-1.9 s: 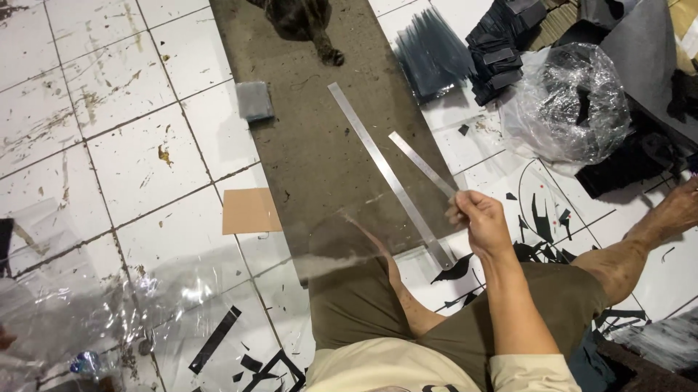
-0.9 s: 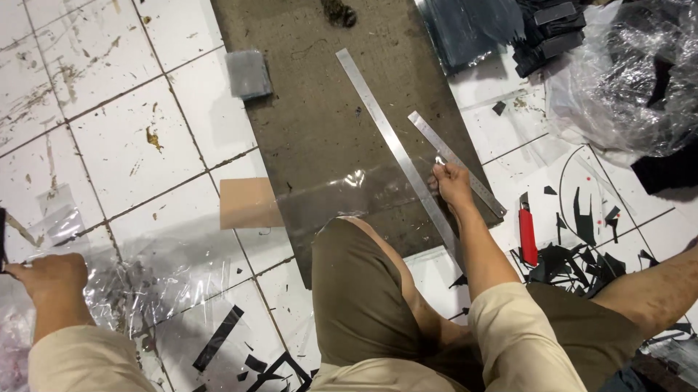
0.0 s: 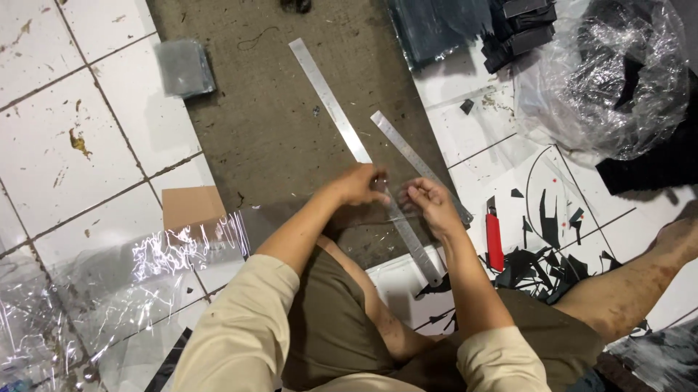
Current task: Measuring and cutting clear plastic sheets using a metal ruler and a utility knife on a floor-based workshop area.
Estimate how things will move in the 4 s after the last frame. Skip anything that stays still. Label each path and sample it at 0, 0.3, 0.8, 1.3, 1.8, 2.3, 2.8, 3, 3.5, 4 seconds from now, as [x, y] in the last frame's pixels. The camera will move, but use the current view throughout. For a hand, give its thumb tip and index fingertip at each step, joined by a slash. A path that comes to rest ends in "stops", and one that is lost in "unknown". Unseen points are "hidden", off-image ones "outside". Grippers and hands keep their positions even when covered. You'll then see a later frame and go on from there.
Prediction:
long clear plastic strip: [207, 242] [199, 254] [128, 330] [99, 373] [117, 359] [119, 351] [137, 346] [156, 333] [170, 355] [188, 353]
left hand: [388, 206]/[386, 183] [381, 211]/[376, 207] [310, 267]/[303, 255] [309, 365]/[307, 369] [315, 357]/[316, 352] [303, 378]/[299, 368] [330, 391]/[330, 391] [316, 352]/[311, 346] [293, 307]/[289, 275] [374, 348]/[389, 331]
right hand: [409, 187]/[404, 185] [408, 198]/[401, 196] [411, 248]/[397, 253] [424, 333]/[409, 314] [424, 340]/[411, 331] [443, 345]/[426, 343] [446, 344]/[434, 343] [457, 337]/[445, 337] [497, 324]/[491, 303] [455, 382]/[457, 312]

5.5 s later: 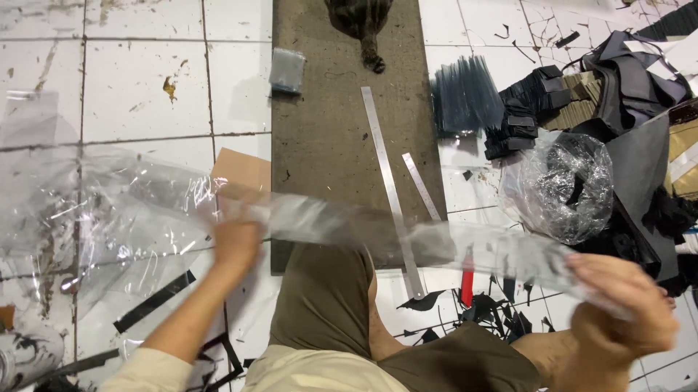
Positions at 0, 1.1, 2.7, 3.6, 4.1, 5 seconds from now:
long clear plastic strip: [294, 218] [306, 228] [307, 250] [287, 223] [299, 228] [316, 222]
left hand: [254, 230]/[260, 230] [465, 277]/[476, 266] [235, 251]/[257, 235] [341, 227]/[354, 223] [215, 223]/[215, 221] [481, 267]/[467, 257]
right hand: [579, 291]/[593, 278] [559, 281]/[540, 263] [554, 252]/[549, 249] [597, 282]/[597, 267] [577, 310]/[577, 299] [573, 299]/[563, 270]

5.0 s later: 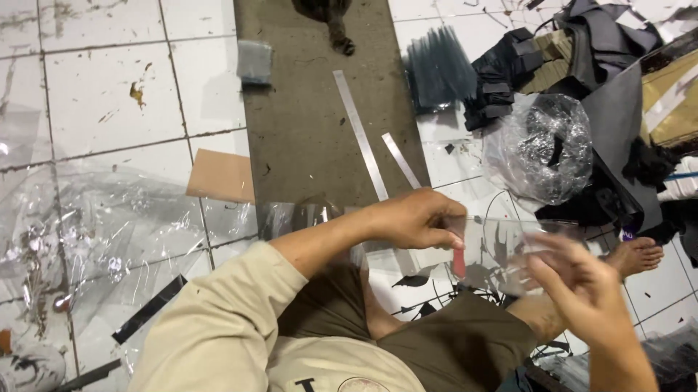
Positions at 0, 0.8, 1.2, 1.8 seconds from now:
long clear plastic strip: [289, 221] [294, 228] [308, 221] [281, 227]
left hand: [455, 248]/[441, 240] [298, 255]/[295, 201] [310, 252]/[306, 194] [421, 240]/[405, 223]
right hand: [547, 270]/[536, 242] [540, 223]/[531, 223] [542, 229]/[534, 223] [540, 245]/[535, 230]

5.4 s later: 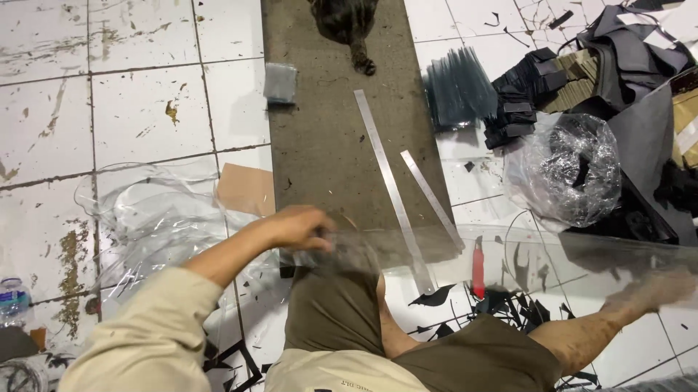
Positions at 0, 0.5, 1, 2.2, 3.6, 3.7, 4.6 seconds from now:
long clear plastic strip: [349, 250] [289, 158] [361, 192] [405, 224] [413, 206] [411, 210] [401, 202]
left hand: [330, 256]/[327, 241] [14, 122]/[27, 126] [302, 203]/[293, 171] [564, 37]/outside [516, 62]/[498, 22] [506, 57]/[486, 17] [476, 66]/[445, 70]

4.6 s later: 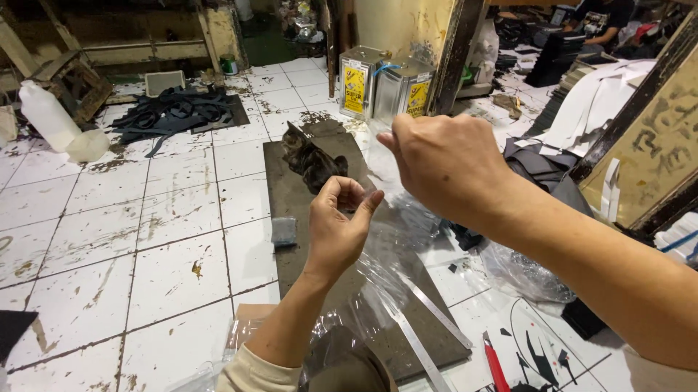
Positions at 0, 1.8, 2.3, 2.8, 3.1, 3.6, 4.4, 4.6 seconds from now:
long clear plastic strip: [354, 289] [317, 336] [255, 255] [272, 314] [247, 332] [249, 340] [273, 318] [268, 322]
left hand: [383, 196]/[366, 200] [254, 361]/[257, 351] [52, 299]/[42, 311] [144, 346]/[100, 369] [57, 358]/outside [64, 381]/[33, 390] [363, 316]/[370, 297] [359, 320]/[366, 301]

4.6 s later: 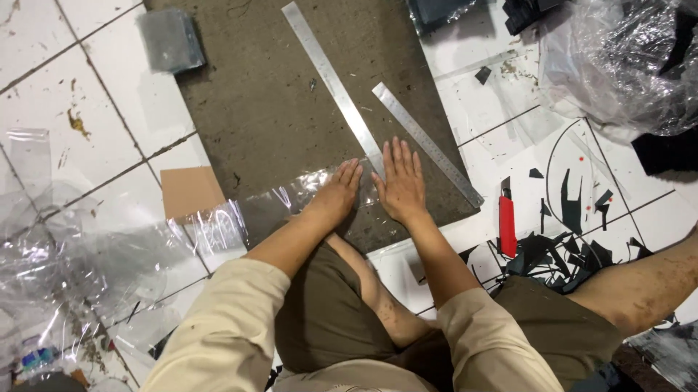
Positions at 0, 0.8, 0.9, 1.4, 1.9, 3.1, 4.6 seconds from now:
long clear plastic strip: [224, 225] [207, 229] [208, 228] [213, 225] [214, 223] [218, 219] [218, 219]
long metal ruler: [364, 135] [391, 131] [399, 126] [368, 134] [370, 154] [372, 161] [369, 163]
short metal ruler: [429, 144] [429, 144] [429, 144] [429, 144] [432, 152] [483, 189] [470, 156]
left hand: [350, 196]/[360, 169] [346, 200]/[361, 171] [345, 201]/[362, 171] [367, 206]/[368, 161] [381, 224]/[383, 161] [385, 223]/[370, 144] [382, 227]/[365, 147]
right hand: [373, 176]/[386, 145] [455, 225]/[464, 208] [455, 223]/[464, 205] [388, 256]/[398, 234] [429, 167]/[442, 152] [455, 180]/[471, 183] [445, 147]/[459, 150]

